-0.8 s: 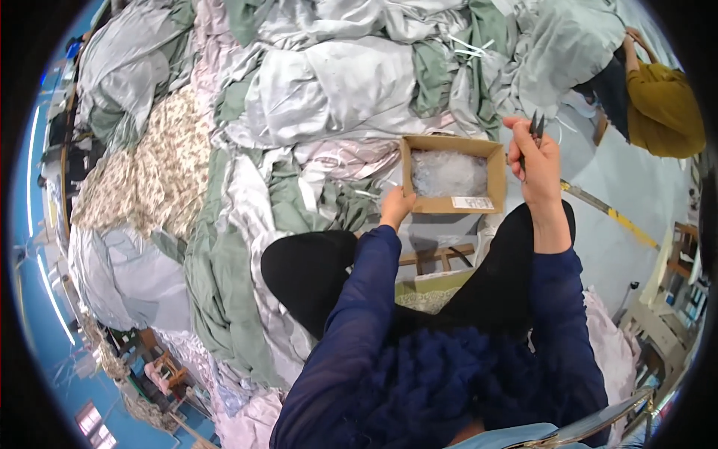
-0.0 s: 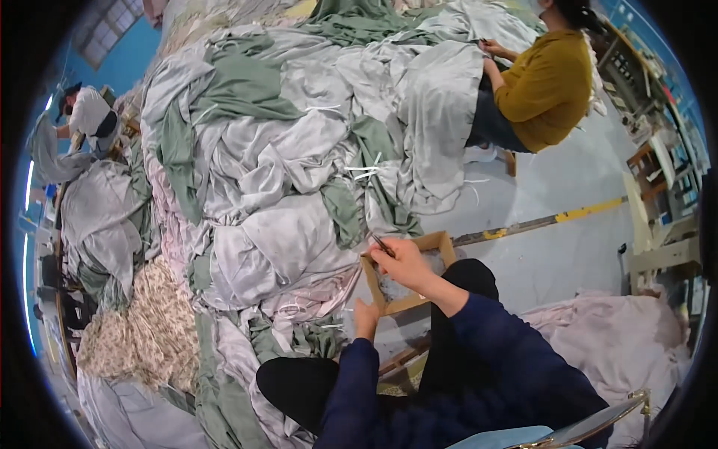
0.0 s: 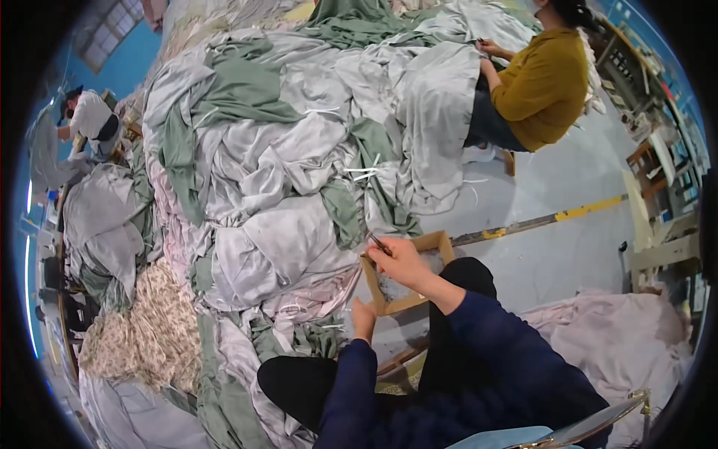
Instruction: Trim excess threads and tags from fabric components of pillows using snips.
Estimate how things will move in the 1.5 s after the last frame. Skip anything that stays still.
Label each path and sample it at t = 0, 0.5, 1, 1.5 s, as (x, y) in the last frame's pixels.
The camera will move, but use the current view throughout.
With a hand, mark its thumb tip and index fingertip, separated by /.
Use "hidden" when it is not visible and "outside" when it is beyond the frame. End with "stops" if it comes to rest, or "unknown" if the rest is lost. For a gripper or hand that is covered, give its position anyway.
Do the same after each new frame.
black thread snips: (380, 246) (391, 238) (396, 231) (400, 230)
left hand: (374, 301)/(360, 300) (362, 306)/(356, 303) (372, 324)/(367, 320) (375, 326)/(372, 322)
right hand: (371, 252)/(369, 252) (379, 242)/(379, 244) (388, 235)/(390, 240) (388, 232)/(390, 237)

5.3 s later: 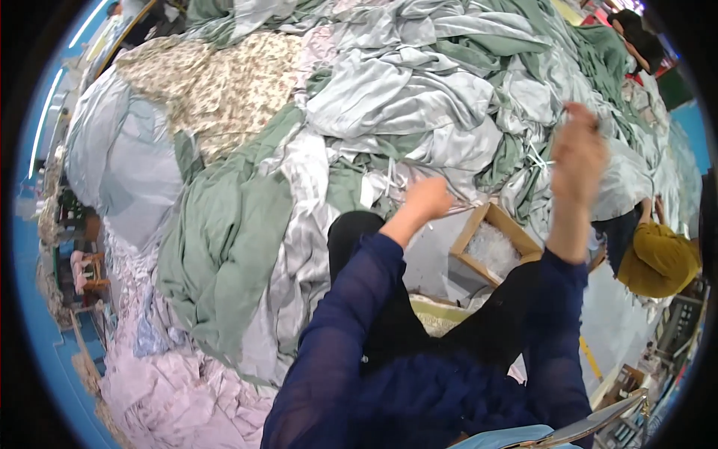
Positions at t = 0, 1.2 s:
light grey satin fabric piece: (413, 112) (431, 126)
left hand: (453, 197)/(443, 191) (418, 118)/(443, 125)
right hand: (589, 119)/(576, 114) (483, 215)/(488, 219)

